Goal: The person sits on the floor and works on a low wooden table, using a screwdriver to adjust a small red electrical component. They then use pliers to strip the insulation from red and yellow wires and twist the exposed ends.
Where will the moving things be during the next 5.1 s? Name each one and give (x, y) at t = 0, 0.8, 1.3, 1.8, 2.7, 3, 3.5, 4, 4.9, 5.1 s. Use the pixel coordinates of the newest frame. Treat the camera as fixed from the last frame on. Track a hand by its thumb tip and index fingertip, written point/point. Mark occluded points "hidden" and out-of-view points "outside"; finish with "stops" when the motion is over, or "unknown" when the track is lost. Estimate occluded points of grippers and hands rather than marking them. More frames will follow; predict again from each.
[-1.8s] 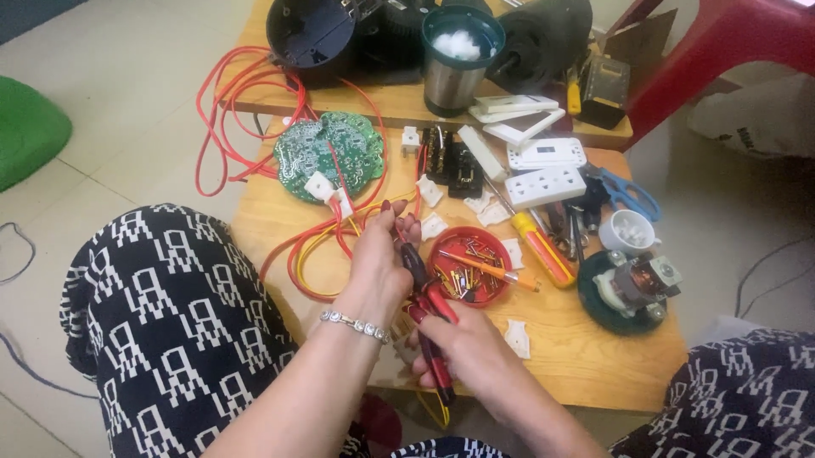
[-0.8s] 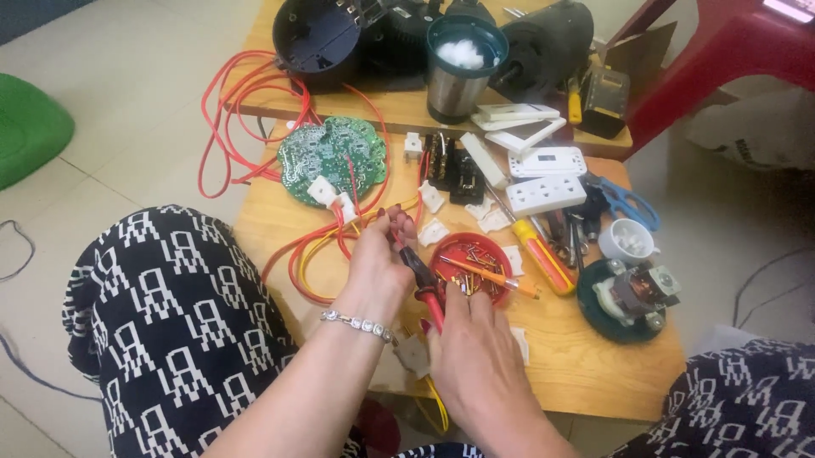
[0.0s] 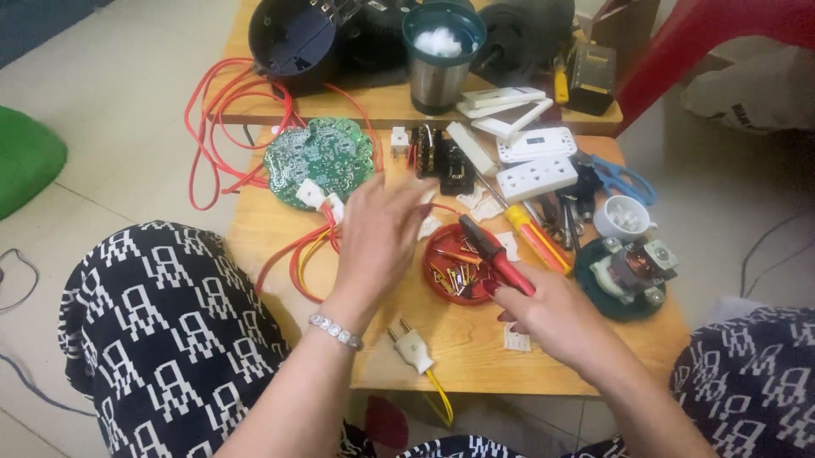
red and black pliers: (497, 260) (472, 269) (471, 263) (473, 264) (468, 267) (466, 269) (467, 269) (483, 273) stops
left hand: (427, 208)/(436, 187) (435, 235)/(440, 237) (440, 238)/(439, 256) (450, 239)/(449, 257) (446, 248)/(444, 263) (443, 248)/(440, 266) (441, 244)/(439, 267) (428, 238)/(444, 216) (429, 236)/(443, 218) (426, 228)/(439, 216)
right hand: (501, 296)/(497, 279) (471, 282)/(456, 286) (471, 277)/(458, 285) (472, 277)/(469, 280) (466, 285)/(457, 287) (461, 287)/(451, 286) (457, 285)/(442, 286) (480, 282)/(465, 291) (487, 279)/(464, 289) (490, 298)/(505, 258)

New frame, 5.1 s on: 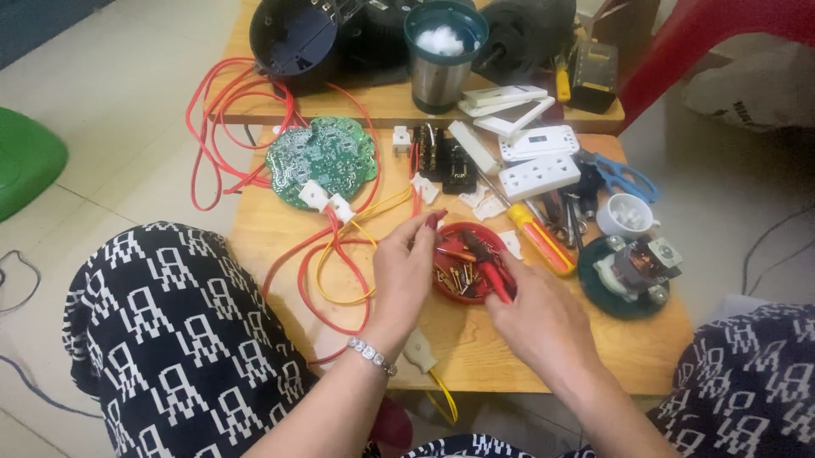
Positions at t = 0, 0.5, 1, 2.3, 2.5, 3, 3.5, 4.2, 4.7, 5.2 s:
red and black pliers: (490, 270) (470, 276) (483, 291) stops
left hand: (430, 227)/(443, 214) (438, 225)/(441, 224) (448, 240)/(460, 241) (471, 272)/(479, 274) (468, 272)/(471, 271) (463, 252)/(457, 250) (454, 260)/(455, 255) (463, 263)/(459, 259) stops
right hand: (495, 297)/(510, 257) (473, 306)/(492, 255) (505, 258)/(503, 223) (513, 253)/(504, 265) (504, 268)/(501, 278) (505, 253)/(494, 270) (496, 265)/(491, 255) (500, 244)/(491, 263) (499, 255)/(486, 271) (493, 255)/(488, 256)

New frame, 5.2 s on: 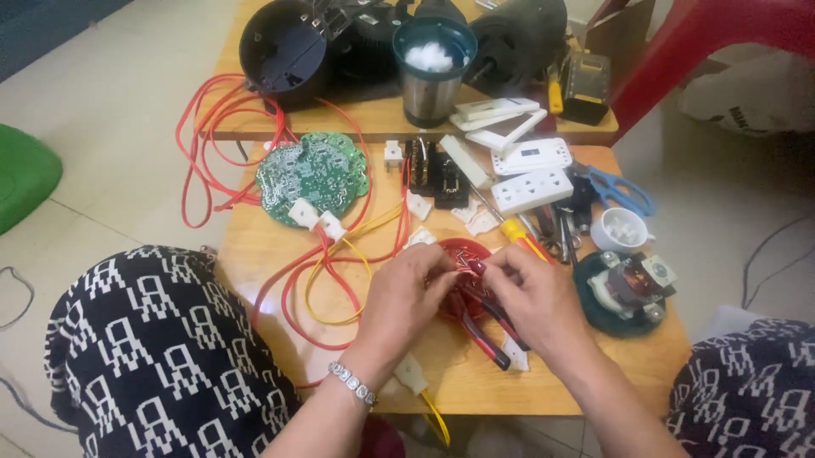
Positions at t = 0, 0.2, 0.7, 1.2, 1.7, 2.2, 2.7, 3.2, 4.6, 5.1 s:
red and black pliers: (476, 312) (476, 312) (476, 312) (476, 312) (476, 312) (476, 312) (476, 312) (458, 296) (474, 295) (474, 293)
left hand: (456, 280)/(452, 275) (457, 279)/(456, 274) (448, 270)/(444, 263) (448, 276)/(447, 269) (453, 275)/(449, 270) (455, 278)/(451, 272) (450, 284)/(425, 222) (409, 250)/(413, 241) (416, 247)/(424, 255) (425, 254)/(431, 260)
right hand: (487, 274)/(482, 275) (490, 273)/(486, 293) (498, 264)/(493, 241) (492, 271)/(482, 264) (513, 249)/(492, 257) (488, 260)/(483, 244) (492, 259)/(487, 255) (445, 341)/(498, 306) (479, 339)/(461, 318) (480, 337)/(464, 315)

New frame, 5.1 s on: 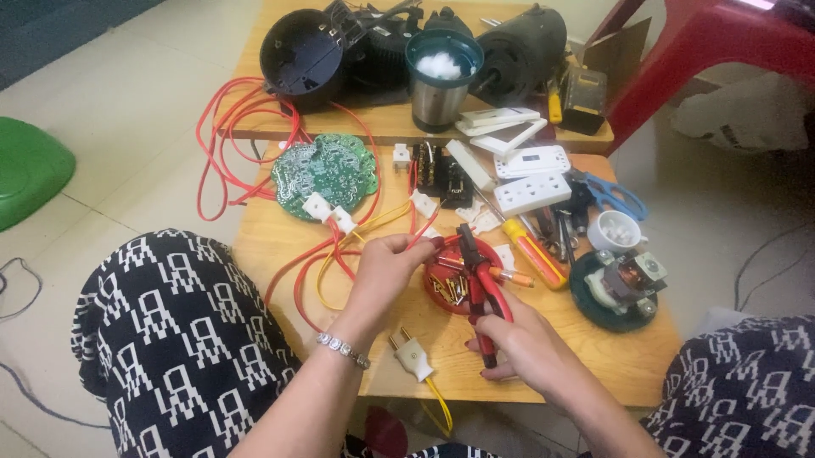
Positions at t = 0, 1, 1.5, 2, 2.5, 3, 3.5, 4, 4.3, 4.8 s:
left hand: (432, 245)/(437, 253) (433, 248)/(439, 252) (432, 249)/(440, 251) (432, 250)/(438, 258) (434, 252)/(440, 271) (437, 254)/(440, 253) (443, 256)/(439, 254) (444, 256)/(437, 254) (446, 256)/(444, 246) (440, 252)/(437, 255)
right hand: (483, 323)/(468, 305) (484, 321)/(468, 305) (482, 320)/(469, 304) (490, 320)/(472, 309) (493, 323)/(480, 306) (484, 318)/(474, 326) (487, 320)/(472, 321) (493, 318)/(482, 324) (492, 315)/(476, 307) (487, 319)/(471, 314)

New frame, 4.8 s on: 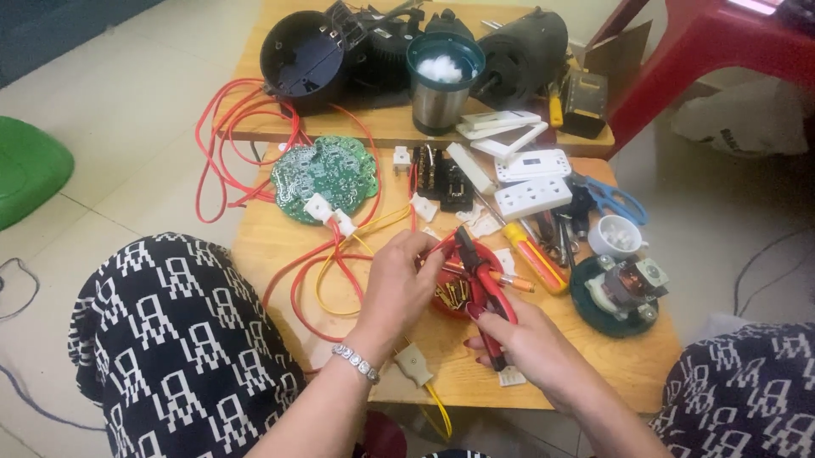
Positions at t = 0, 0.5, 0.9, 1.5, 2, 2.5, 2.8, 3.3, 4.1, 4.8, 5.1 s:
left hand: (440, 255)/(437, 258) (439, 257)/(449, 266) (438, 257)/(446, 276) (437, 245)/(445, 266) (440, 253)/(445, 266) (440, 251)/(451, 262) (435, 253)/(439, 273) (439, 255)/(445, 270) stops
right hand: (486, 321)/(470, 317) (486, 316)/(471, 315) (487, 318)/(471, 313) (488, 317)/(470, 308) (487, 318)/(470, 301) (487, 308)/(466, 304) (488, 312)/(471, 295) (485, 318)/(467, 309) (490, 319)/(468, 298) (485, 320)/(469, 293) (483, 317)/(464, 302)

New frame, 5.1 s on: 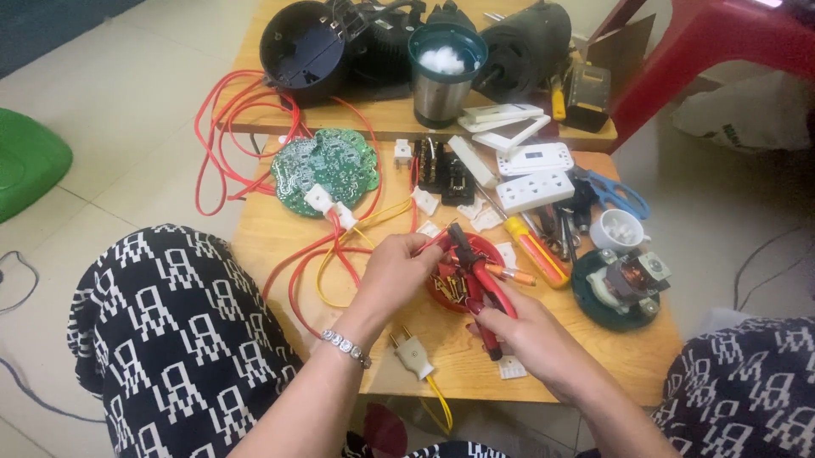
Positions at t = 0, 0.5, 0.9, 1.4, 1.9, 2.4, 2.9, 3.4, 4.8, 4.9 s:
right hand: (483, 313)/(464, 298) (485, 314)/(466, 302) (487, 312)/(470, 300) (489, 316)/(472, 311) (487, 316)/(476, 318) (488, 319)/(478, 325) (484, 317)/(471, 319) (486, 316)/(472, 314) (481, 316)/(465, 314) (479, 313)/(460, 303)

